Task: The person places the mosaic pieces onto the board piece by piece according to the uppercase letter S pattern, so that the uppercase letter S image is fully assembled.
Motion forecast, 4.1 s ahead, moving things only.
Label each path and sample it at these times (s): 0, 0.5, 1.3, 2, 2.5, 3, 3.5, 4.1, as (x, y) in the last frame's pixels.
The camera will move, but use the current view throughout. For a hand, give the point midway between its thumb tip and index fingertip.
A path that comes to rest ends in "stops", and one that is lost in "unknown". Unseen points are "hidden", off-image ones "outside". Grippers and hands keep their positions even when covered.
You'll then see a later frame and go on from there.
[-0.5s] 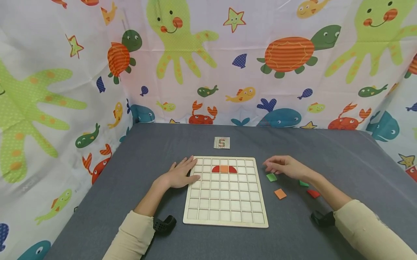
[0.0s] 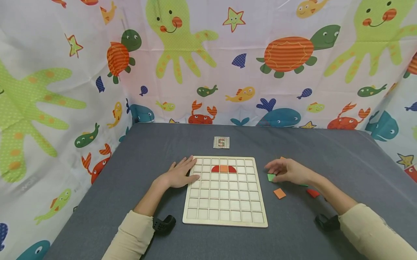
light green square tile: (271, 177) (271, 177) (270, 172) (257, 172) (239, 172) (228, 175) (220, 176) (218, 176)
right hand: (270, 174) (268, 176) (269, 171) (256, 169) (241, 170) (230, 172) (223, 174) (220, 172)

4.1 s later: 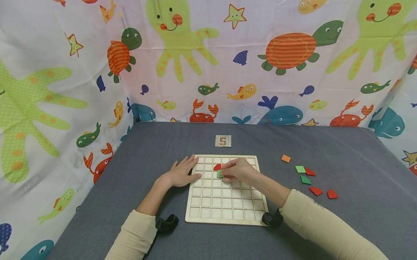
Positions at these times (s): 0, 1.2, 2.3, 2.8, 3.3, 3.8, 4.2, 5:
right hand: (222, 171) (220, 169) (237, 152) (257, 147) (275, 148) (288, 151) (299, 155) (318, 167)

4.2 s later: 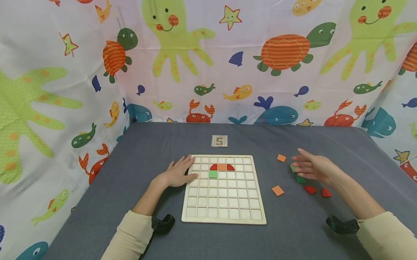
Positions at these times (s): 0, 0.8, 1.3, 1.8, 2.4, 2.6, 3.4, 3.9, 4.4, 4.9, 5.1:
red quarter-circle tile: (326, 193) (326, 193) (326, 193) (327, 195) (328, 194) (329, 194) (325, 190) (307, 181) (295, 176) (278, 176) (272, 176)
right hand: (294, 155) (313, 166) (320, 175) (325, 185) (326, 190) (326, 191) (322, 188) (305, 182) (294, 178) (278, 177) (272, 178)

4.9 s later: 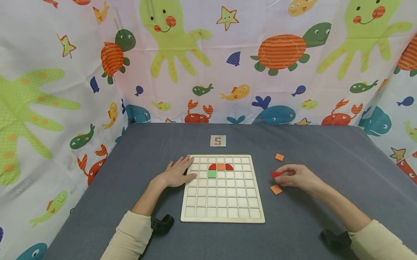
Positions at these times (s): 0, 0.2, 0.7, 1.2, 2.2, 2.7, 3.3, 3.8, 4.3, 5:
red quarter-circle tile: (276, 175) (270, 175) (253, 176) (239, 177) (219, 179) (215, 182) (211, 182) stops
right hand: (276, 176) (270, 177) (255, 178) (242, 178) (222, 181) (217, 180) (215, 180) (215, 177) (212, 172) (218, 171)

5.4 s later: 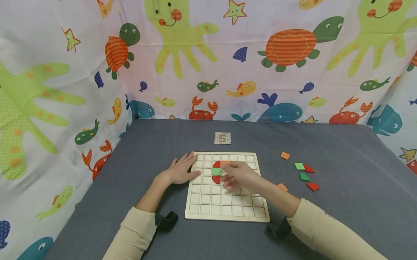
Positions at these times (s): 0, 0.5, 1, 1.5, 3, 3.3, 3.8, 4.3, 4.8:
right hand: (223, 168) (216, 167) (214, 166) (214, 167) (255, 158) (265, 157) (271, 162) (278, 167) (282, 178)

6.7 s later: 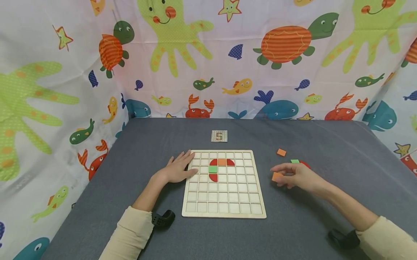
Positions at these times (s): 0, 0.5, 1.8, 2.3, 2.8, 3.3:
orange square tile: (277, 177) (267, 175) (233, 178) (227, 178) stops
right hand: (274, 174) (265, 174) (233, 176) (228, 175) stops

